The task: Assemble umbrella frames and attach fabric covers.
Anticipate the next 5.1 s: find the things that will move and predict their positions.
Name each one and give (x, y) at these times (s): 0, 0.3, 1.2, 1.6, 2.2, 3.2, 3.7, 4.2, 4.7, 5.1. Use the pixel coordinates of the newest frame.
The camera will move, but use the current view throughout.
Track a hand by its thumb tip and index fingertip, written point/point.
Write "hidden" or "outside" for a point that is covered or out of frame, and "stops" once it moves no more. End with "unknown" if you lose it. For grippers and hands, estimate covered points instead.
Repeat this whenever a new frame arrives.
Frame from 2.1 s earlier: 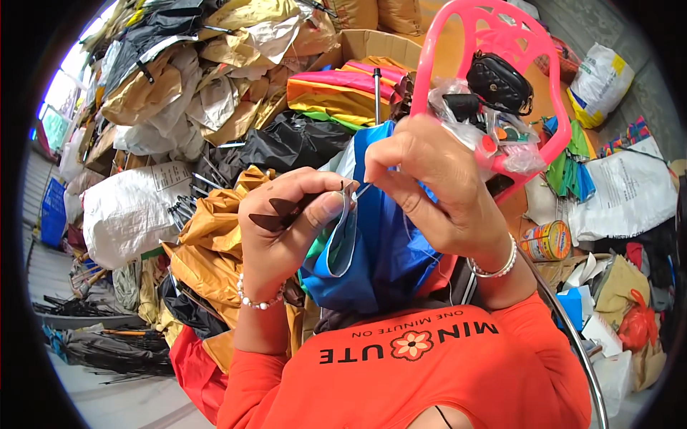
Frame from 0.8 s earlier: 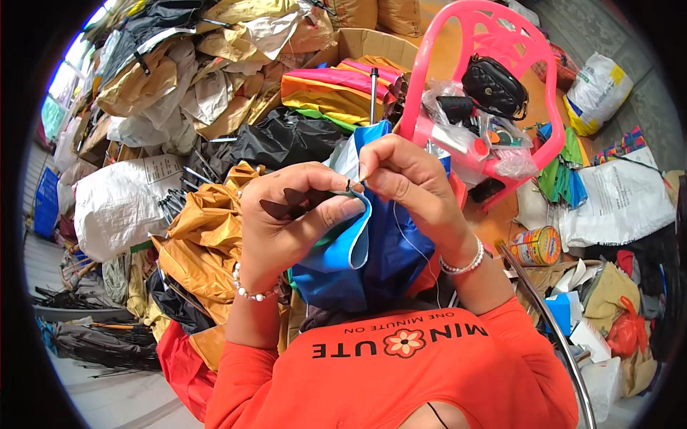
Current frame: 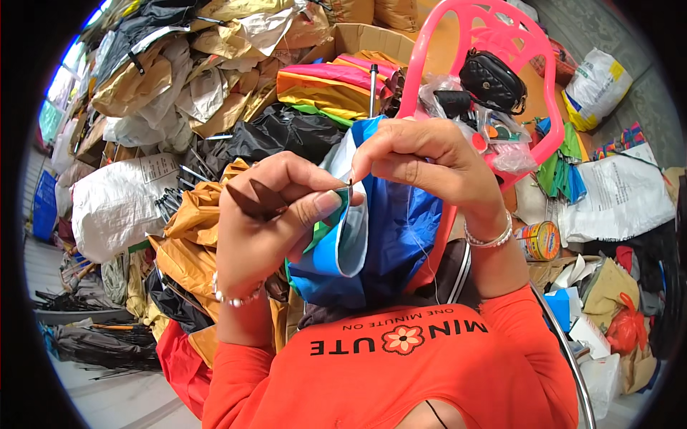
rainbow umbrella with silver lining: (370, 231) (370, 230) (376, 221) (364, 281) (377, 216) (370, 229) (376, 232) (377, 230) (378, 275) (385, 220)
thread snips with red handle: (260, 202) (271, 196) (294, 179) (295, 180) (297, 182) (292, 183) (299, 185) (297, 185) (297, 188) (297, 191)
sewing needle with white thread: (351, 180) (346, 150) (351, 165) hidden hidden (362, 176) (367, 171) (368, 170) (442, 79) (472, 45)
left hand: (332, 205)/(325, 192) (338, 190)/(337, 166) (342, 180)/(344, 169) (350, 178)/(352, 168) (349, 183)/(351, 172) (348, 188)/(347, 171) (358, 190)/(357, 175) (358, 185)/(357, 179) (358, 172)/(357, 160) (358, 191)/(357, 178)
right hand: (378, 174)/(359, 173) (373, 172)/(357, 140) (411, 164)/(392, 149) (309, 171)/(285, 165) (472, 167)/(466, 158) (388, 183)/(380, 181) (387, 176)/(365, 154) (394, 189)/(361, 179) (338, 214)/(308, 213) (517, 33)/(517, 34)

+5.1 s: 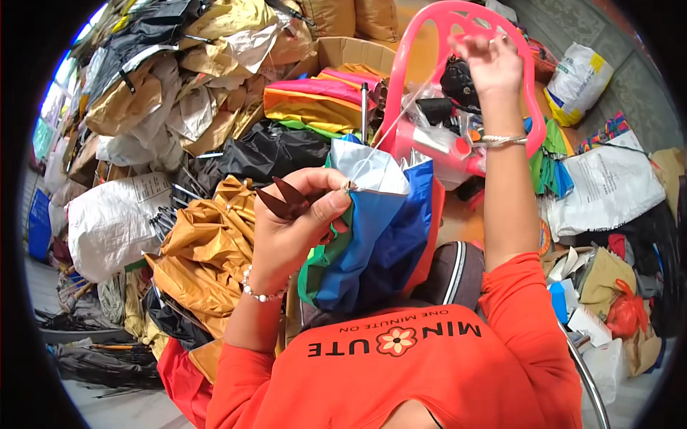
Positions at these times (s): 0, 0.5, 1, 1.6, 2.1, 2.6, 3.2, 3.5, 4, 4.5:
rainbow umbrella with silver lining: (374, 225) (371, 230) (374, 233) (372, 242) (394, 229) (405, 222) (385, 214) (290, 76) outside hidden
thread snips with red handle: (290, 203) (306, 196) (315, 185) (309, 208) (310, 248) (371, 235) (397, 329) (356, 214) outside outside
sewing needle with white thread: (449, 54) (493, 114) (356, 176) (360, 171) (421, 95) (456, 54) hidden hidden hidden hidden
left hand: (346, 200)/(345, 188) (359, 192)/(361, 192) (347, 154)/(358, 163) (345, 186)/(349, 193) (334, 198)/(354, 196) (365, 256)/(382, 225) (384, 343)/(424, 303) (354, 106)/(410, 119) outside outside
right hand: (492, 38)/(492, 39) (502, 78)/(500, 77) (398, 159)/(366, 141) (385, 166)/(371, 156) unknown

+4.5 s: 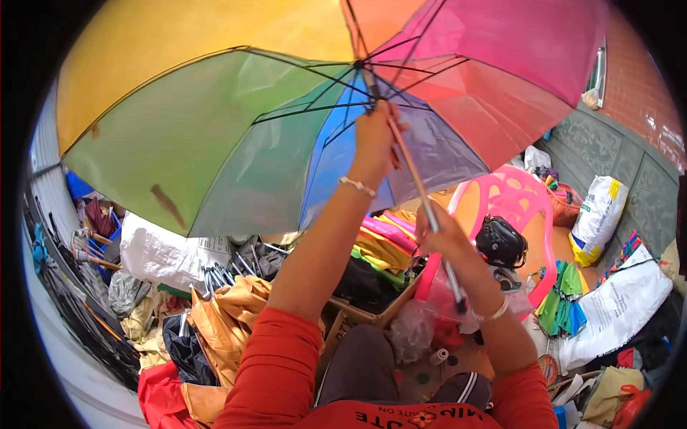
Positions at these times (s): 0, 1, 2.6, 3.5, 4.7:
rainbow umbrella with silver lining: (354, 91) (425, 170) (443, 269) stops
left hand: (381, 101)/(395, 109) (369, 272)/(356, 268) (365, 321)/(369, 317) (365, 328)/(367, 323) (360, 320)/(364, 315)
right hand: (425, 253)/(423, 239) (565, 118)/(524, 93) (546, 409)/(545, 410) (533, 421)/(531, 424) outside

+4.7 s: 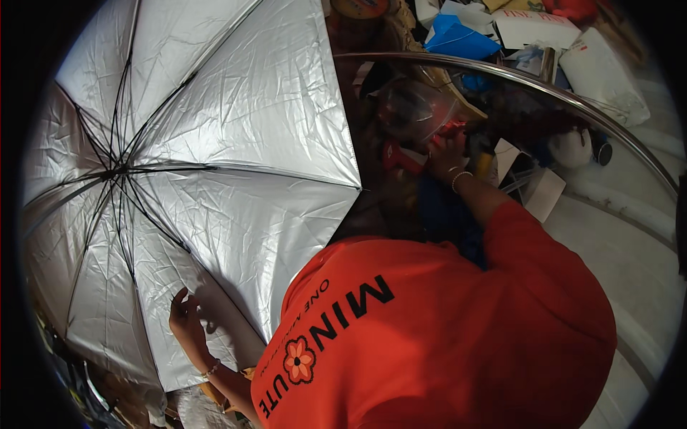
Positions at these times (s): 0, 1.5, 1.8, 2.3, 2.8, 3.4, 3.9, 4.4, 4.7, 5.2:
rainbow umbrella with silver lining: (129, 174) (134, 175) (144, 166) (148, 172) stops
red tagging gun: (449, 134) (187, 127) (232, 101) (197, 193) (200, 209) (200, 208) (197, 204) stops
left hand: (192, 303)/(187, 291) (202, 216)/(189, 204) (205, 217)/(194, 201) (199, 212)/(181, 203) stops
right hand: (430, 159)/(433, 148) (229, 108)/(208, 97) (266, 93)/(230, 82) (199, 191)/(199, 195) (201, 203)/(204, 212) (200, 204)/(203, 210) (199, 203)/(204, 210) (198, 190)/(195, 207) stops

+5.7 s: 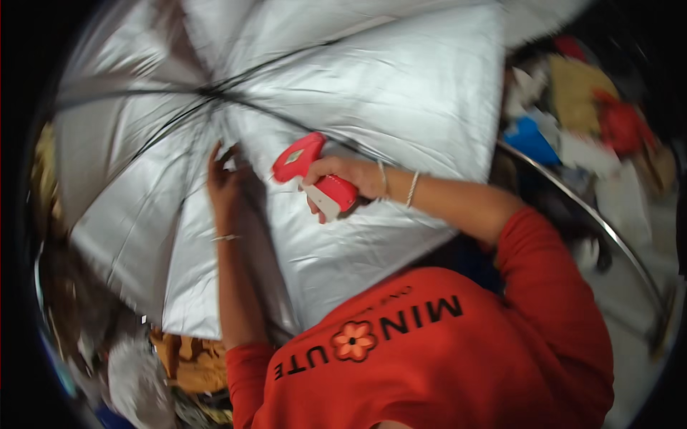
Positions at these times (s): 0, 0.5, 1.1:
red tagging gun: (313, 175) (478, 219) (485, 228)
left hand: (242, 173)/(225, 145) (236, 197)/(231, 193) (246, 209)/(240, 199)
right hand: (321, 169)/(310, 182) (478, 224)/(479, 208) (458, 224)/(459, 215)

